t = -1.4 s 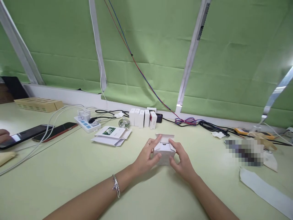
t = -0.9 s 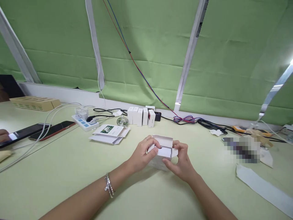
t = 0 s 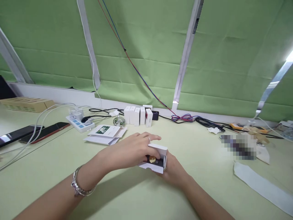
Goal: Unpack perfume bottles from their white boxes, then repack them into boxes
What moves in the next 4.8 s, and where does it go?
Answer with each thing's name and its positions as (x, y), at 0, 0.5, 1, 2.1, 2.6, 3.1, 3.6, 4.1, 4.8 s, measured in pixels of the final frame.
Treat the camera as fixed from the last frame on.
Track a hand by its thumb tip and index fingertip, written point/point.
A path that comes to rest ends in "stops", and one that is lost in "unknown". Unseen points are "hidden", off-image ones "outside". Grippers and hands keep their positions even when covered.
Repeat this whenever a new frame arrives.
white perfume box with red flower picture: (157, 161) (162, 151) (180, 141) (178, 142) (178, 142) (178, 142) (175, 150) (178, 146) (162, 166)
white cardboard insert: (151, 166) (156, 144) (152, 137) (160, 158) (159, 143) (83, 175) (86, 169) (76, 165) (68, 166)
pink glass perfume bottle: (153, 162) (154, 139) hidden (133, 141) (137, 148) stops
gold bottle cap: (152, 159) (153, 135) (139, 126) (132, 134) (135, 135) (138, 137) stops
left hand: (149, 156)/(155, 162) (151, 137)/(160, 140) (143, 131)/(145, 129) (135, 133)/(136, 135) (140, 171)/(147, 136) (73, 164)/(69, 151) (95, 171)/(102, 155) (85, 170)/(88, 154) (155, 163)/(149, 137)
right hand: (153, 169)/(152, 154) (163, 157)/(163, 142) (182, 140)/(180, 135) (173, 147)/(172, 152) (176, 159)/(174, 159) (162, 174)/(156, 166) (177, 147)/(174, 143) (175, 152)/(180, 143) (176, 151)/(163, 162)

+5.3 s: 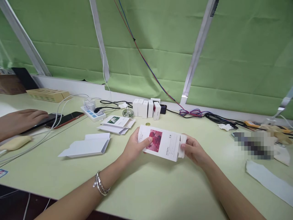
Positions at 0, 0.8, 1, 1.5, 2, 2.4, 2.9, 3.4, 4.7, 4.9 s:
white perfume box with red flower picture: (160, 144) (146, 158) (140, 160) (135, 166) (107, 154) (90, 147) (89, 151) (77, 145) stops
pink glass perfume bottle: (146, 137) (146, 137) (146, 137) (146, 137) (146, 137) (146, 137) (146, 137) (146, 137) (164, 147) (164, 147)
gold bottle cap: (148, 125) (148, 125) (148, 125) (148, 125) (148, 125) (148, 125) (148, 125) (148, 125) (141, 118) (141, 118)
left hand: (154, 138)/(150, 131) (135, 161)/(133, 148) (129, 161)/(128, 153) (124, 163)/(116, 157) unknown
right hand: (180, 144)/(174, 140) (166, 151)/(163, 149) (156, 171)/(155, 159) (154, 185)/(151, 159) (155, 176)/(149, 163) (155, 175)/(150, 168) (154, 175)/(150, 173) (163, 154)/(160, 159) (162, 152)/(163, 148) (162, 152)/(163, 147)

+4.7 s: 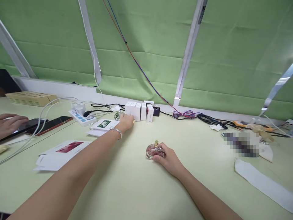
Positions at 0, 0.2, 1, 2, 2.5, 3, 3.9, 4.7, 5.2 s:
pink glass perfume bottle: (155, 152) (155, 151) (155, 152) (155, 151) (156, 151) (156, 150) (142, 121) (135, 120) (131, 120)
left hand: (136, 121)/(134, 119) (143, 121)/(140, 120) unknown

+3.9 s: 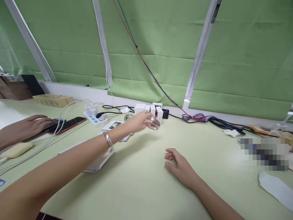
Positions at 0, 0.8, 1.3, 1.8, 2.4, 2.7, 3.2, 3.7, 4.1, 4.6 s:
pink glass perfume bottle: (153, 123) (145, 122) (141, 121) stops
white perfume box with yellow flower picture: (137, 109) (137, 109) (137, 109) (137, 108) (169, 145) (174, 151) (174, 152) (177, 156) (174, 158) (173, 158)
right hand: (168, 163)/(166, 152) (169, 161)/(166, 155) (169, 160)/(165, 155) (167, 159)/(164, 155) (170, 162)/(176, 147) (178, 153)/(184, 143) (181, 150)/(185, 140) (182, 156)/(179, 138) (183, 156)/(176, 145) (179, 154)/(186, 147)

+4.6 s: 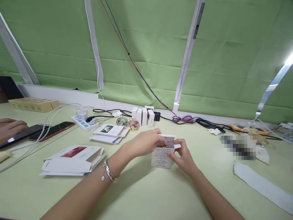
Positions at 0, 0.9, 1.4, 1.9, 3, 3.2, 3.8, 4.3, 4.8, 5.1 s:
white perfume box with yellow flower picture: (163, 155) (170, 146) (170, 145) (167, 146) (171, 143) (171, 144) (172, 146) (173, 148) (174, 146) (173, 143)
gold bottle cap: (164, 145) (146, 138) hidden hidden (146, 130) stops
yellowish glass perfume bottle: hidden hidden hidden hidden hidden hidden hidden hidden (171, 129) (158, 108)
left hand: (158, 143)/(167, 146) (141, 141)/(144, 141) (144, 129)/(148, 127) (168, 139)/(166, 143) (155, 125)/(155, 123) (171, 131)/(172, 133) (169, 138)/(170, 142) (170, 140)/(169, 142) (169, 120)/(171, 124) (154, 102)/(157, 104)
right hand: (169, 152)/(174, 145) (170, 149)/(177, 138) (170, 148)/(177, 137) (169, 151)/(175, 140) (169, 149)/(175, 138) stops

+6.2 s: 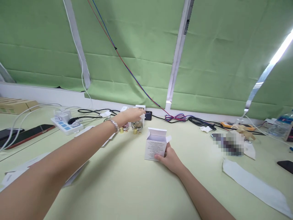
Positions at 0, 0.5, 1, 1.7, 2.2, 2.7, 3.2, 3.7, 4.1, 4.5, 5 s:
white perfume box with yellow flower picture: (156, 147) (154, 148) (168, 142) (164, 144) (162, 140) (156, 144) (144, 144) (125, 148) (126, 152) (123, 146) (116, 148)
white cardboard insert: hidden (153, 146) (126, 154) (135, 153) (112, 153) (112, 153) (112, 153) hidden hidden hidden hidden
left hand: (141, 118)/(143, 116) (152, 153)/(149, 153) (125, 140)/(121, 144) (143, 151)/(142, 141) (144, 150)/(150, 142) (148, 151)/(143, 146) (138, 135)/(140, 131) (121, 141)/(124, 127) (134, 151)/(135, 141) (132, 143)/(135, 141) (91, 142)/(95, 135)
right hand: (156, 156)/(159, 143) (156, 157)/(154, 144) (173, 141)/(174, 133) (169, 144)/(169, 137) (164, 146)/(163, 136) (156, 151)/(157, 139) (160, 153)/(152, 148) (151, 160)/(145, 155) (154, 159)/(148, 158) (154, 159)/(148, 159) (152, 161)/(146, 161)

